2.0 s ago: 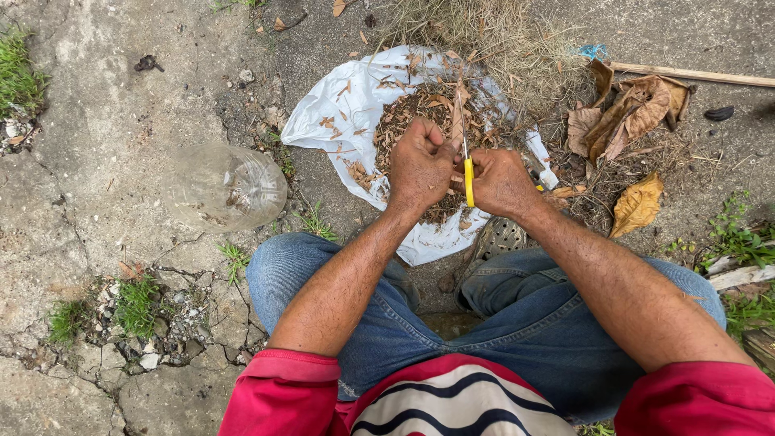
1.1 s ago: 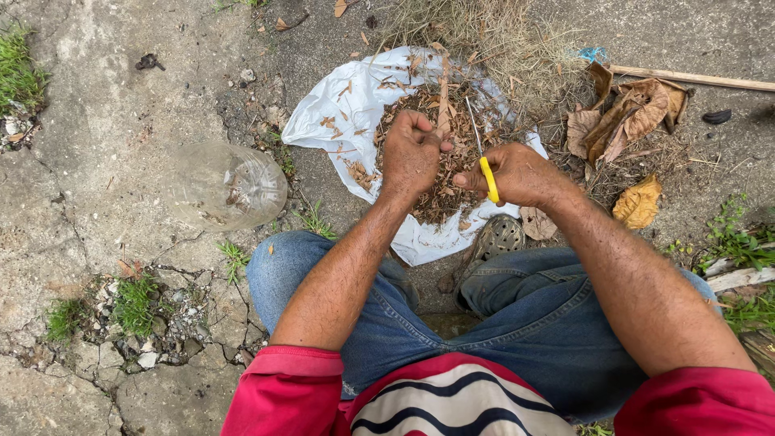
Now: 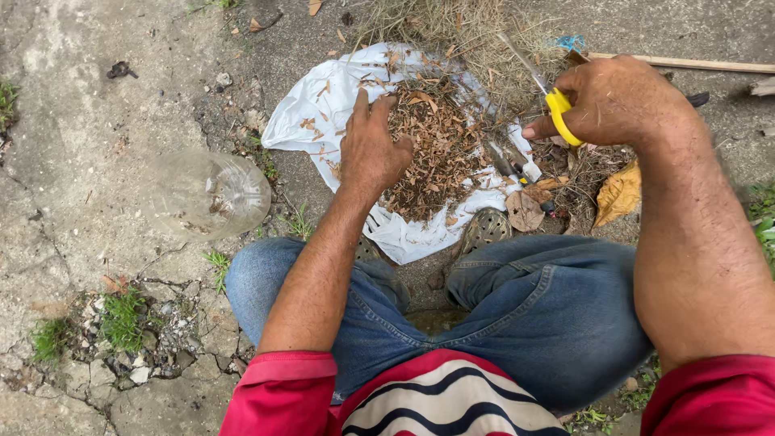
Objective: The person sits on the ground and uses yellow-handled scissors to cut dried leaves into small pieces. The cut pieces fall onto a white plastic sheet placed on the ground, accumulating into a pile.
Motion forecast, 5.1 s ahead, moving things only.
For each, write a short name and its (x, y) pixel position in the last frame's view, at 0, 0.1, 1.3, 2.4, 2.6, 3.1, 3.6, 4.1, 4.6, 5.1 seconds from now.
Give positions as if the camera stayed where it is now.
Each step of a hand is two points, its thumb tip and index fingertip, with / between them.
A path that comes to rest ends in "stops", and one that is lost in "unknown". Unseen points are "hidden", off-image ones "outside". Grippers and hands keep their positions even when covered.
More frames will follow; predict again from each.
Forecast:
yellow-handled scissors: (552, 102) (572, 111) (526, 175) (620, 153) (565, 178) (515, 179) (525, 124) (504, 111) (506, 86) (473, 112)
bunch of dried brown leaves: (524, 211) (524, 211) (509, 181) (546, 151) (523, 164) (491, 152) (475, 142) (467, 128) (467, 101) (460, 114)
left hand: (409, 146)/(389, 101) (419, 155)/(405, 114) (509, 187)/(500, 163) (496, 156)/(487, 143) (499, 152)/(493, 148) (502, 165)/(487, 151) (478, 158)/(474, 146) (474, 163)/(458, 98) (454, 132)/(451, 102) (453, 138)/(454, 103)
right hand: (528, 140)/(568, 113) (548, 144)/(585, 118) (523, 177)/(532, 166) (579, 160)/(593, 142) (533, 190)/(545, 186) (494, 195)/(496, 177) (496, 155)/(517, 126) (480, 130)/(486, 113) (470, 111)/(481, 92) (462, 134)/(465, 92)

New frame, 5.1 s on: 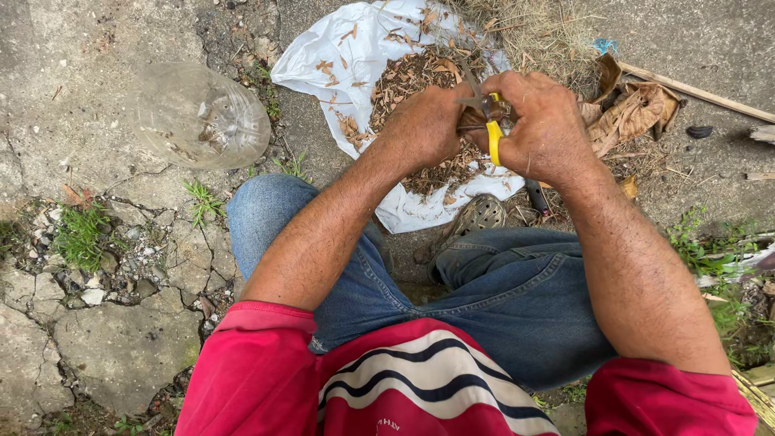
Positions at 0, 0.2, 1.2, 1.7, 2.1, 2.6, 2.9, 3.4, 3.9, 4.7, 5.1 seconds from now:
yellow-handled scissors: (488, 119) (505, 113) (526, 115) (524, 111) (553, 112) (506, 142) (506, 137) (512, 151) (510, 157) (512, 151) (523, 153)
bunch of dried brown leaves: (475, 117) (476, 106) (480, 125) (488, 125) (468, 97) (466, 93) (463, 91) (473, 97) (471, 95) (474, 107) (472, 104)
left hand: (458, 138)/(469, 101) (477, 135)/(468, 94) (490, 161)/(473, 138) (490, 150)/(473, 142) (467, 114)/(446, 112) (471, 109)/(454, 113) (470, 107)/(460, 108) (478, 112)/(464, 110) (476, 111)/(464, 111) (482, 123)/(471, 124) (481, 117)/(468, 119)
right hand: (470, 137)/(485, 95) (488, 124)/(503, 89) (490, 144)/(511, 119) (495, 128)/(512, 116) (513, 142)/(527, 117) (477, 168)/(513, 152) (480, 164)/(514, 154) (481, 180)/(517, 164) (481, 188)/(517, 169) (483, 180)/(519, 170) (496, 181)/(517, 167)

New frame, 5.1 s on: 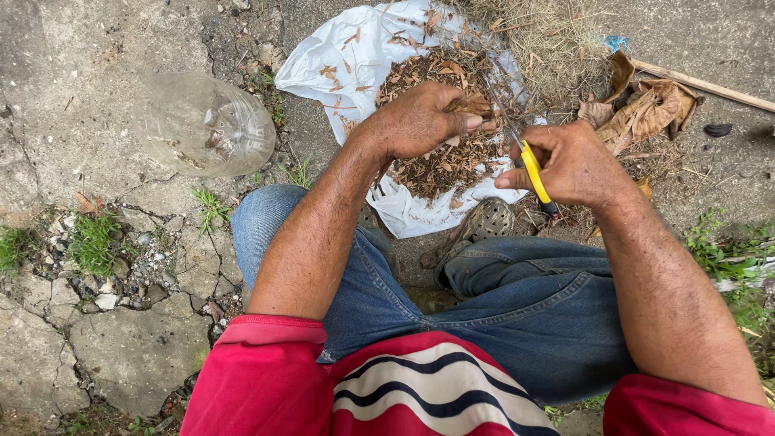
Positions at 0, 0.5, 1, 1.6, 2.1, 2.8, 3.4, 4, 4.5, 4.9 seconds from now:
yellow-handled scissors: (526, 155) (515, 151) (512, 148) (515, 155) (512, 150) (513, 154) (509, 152) (516, 152) (511, 149) (506, 150)
left hand: (482, 120)/(469, 121) (486, 110)/(479, 110) (489, 116)/(483, 120) (486, 131)/(471, 135) (489, 132)/(475, 130) (489, 126)/(482, 118) (485, 126)/(475, 118) (458, 108)/(455, 101) (461, 109)/(459, 105) (464, 122)/(459, 119)
right hand: (498, 184)/(520, 169) (486, 180)/(520, 169) (481, 174)/(514, 165) (489, 183)/(523, 172) (488, 181)/(518, 169) (488, 185)/(523, 173) (481, 175)/(515, 168) (489, 179)/(526, 171) (482, 174)/(523, 166) (478, 177)/(522, 167)

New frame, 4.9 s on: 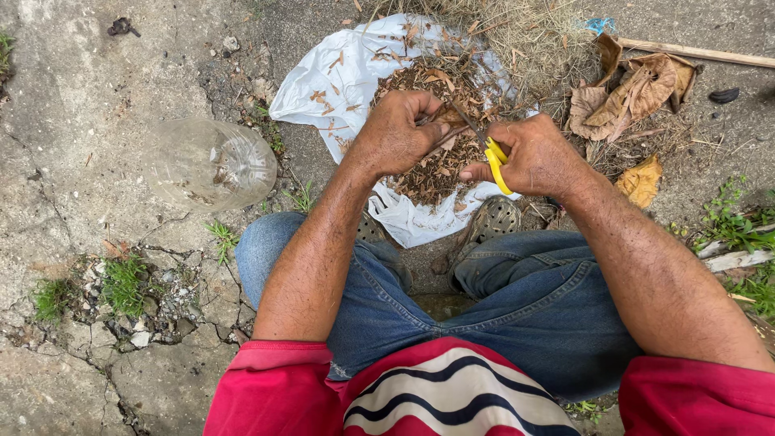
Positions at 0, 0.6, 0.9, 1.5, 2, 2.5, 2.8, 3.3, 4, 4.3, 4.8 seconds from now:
bunch of dried brown leaves: (446, 122) (439, 106) (437, 120) (446, 122) (438, 115) (436, 125) (436, 126) (446, 143) (443, 139) (443, 128) (441, 137)
left hand: (443, 128)/(438, 125) (437, 114)/(434, 112) (439, 118)/(436, 119) (444, 127)/(434, 126) (443, 118)/(437, 103) (436, 119)/(418, 85) (437, 117)/(415, 88) (447, 128)/(425, 99) (449, 130)/(421, 103) (448, 124)/(418, 101) (447, 127)/(412, 94)
right hand: (465, 179)/(508, 163) (476, 193)/(516, 171) (465, 184)/(507, 168) (457, 176)/(499, 165) (474, 193)/(508, 170) (462, 191)/(499, 172) (461, 188)/(500, 175) (458, 185)/(497, 170) (459, 184)/(494, 168) (476, 197)/(510, 171) (467, 183)/(502, 170)

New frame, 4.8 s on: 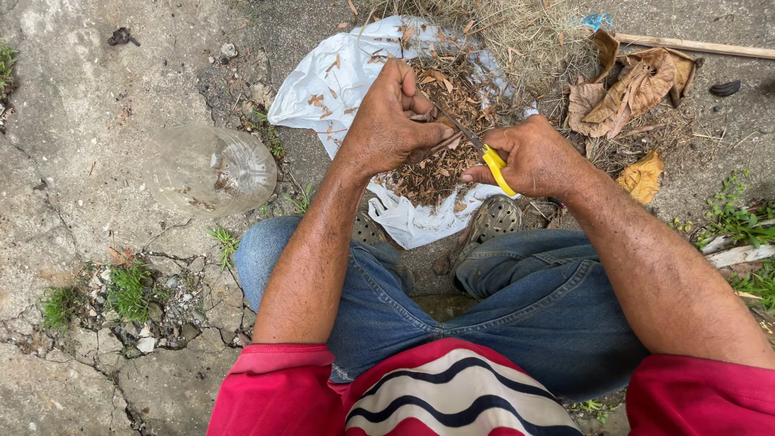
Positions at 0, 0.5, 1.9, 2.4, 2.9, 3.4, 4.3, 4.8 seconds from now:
yellow-handled scissors: (487, 154) (487, 152) (496, 137) (492, 134) (501, 135) (506, 137) (508, 144) (515, 149)
bunch of dried brown leaves: (440, 136) (451, 142) (445, 80) (445, 86) (444, 95) (450, 111) stops
left hand: (445, 125)/(410, 93) (452, 135)/(420, 100) (434, 91)/(434, 74) (436, 96)/(436, 84) (441, 103)/(443, 92) (446, 117)/(445, 109) (450, 121)/(450, 114) (448, 120)/(445, 104)
right hand: (467, 181)/(501, 168) (465, 179)/(491, 166) (467, 171)/(486, 149) (465, 158)/(487, 151) (476, 170)/(495, 154) (483, 163)/(517, 153) (485, 187)/(526, 160) (496, 194)/(532, 158)

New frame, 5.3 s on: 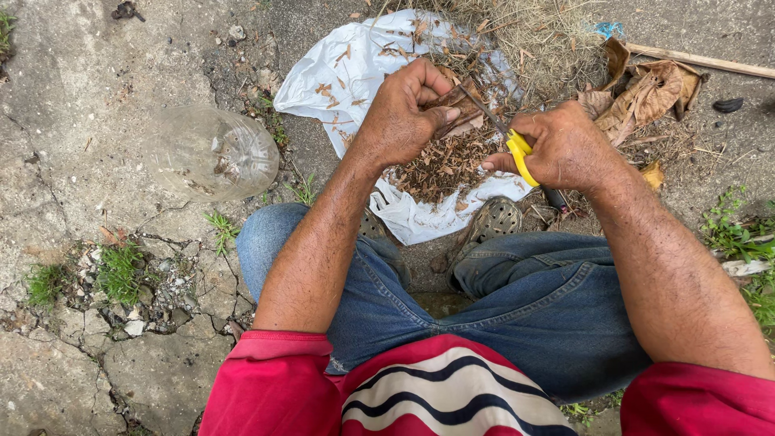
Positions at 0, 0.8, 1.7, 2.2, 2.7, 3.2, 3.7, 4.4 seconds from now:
yellow-handled scissors: (511, 142) (526, 137) (499, 144) (495, 144) (504, 152) (496, 151) (493, 146) (513, 116)
bunch of dried brown leaves: (460, 109) (455, 98) (467, 108) (455, 113) (458, 114) (452, 110) (454, 113) (473, 123)
left hand: (455, 112)/(446, 98) (451, 101)/(443, 88) (460, 110)/(450, 96) (454, 111)/(444, 97) (456, 110)/(440, 92) (453, 109)/(430, 93) (459, 111)/(429, 97) (478, 127)/(452, 107)
right hand: (486, 169)/(526, 156) (494, 173)/(513, 154) (472, 169)/(512, 161) (473, 162)/(509, 157) (479, 185)/(519, 167) (472, 171)/(511, 163) (469, 162)/(503, 161) (484, 140)/(489, 118)

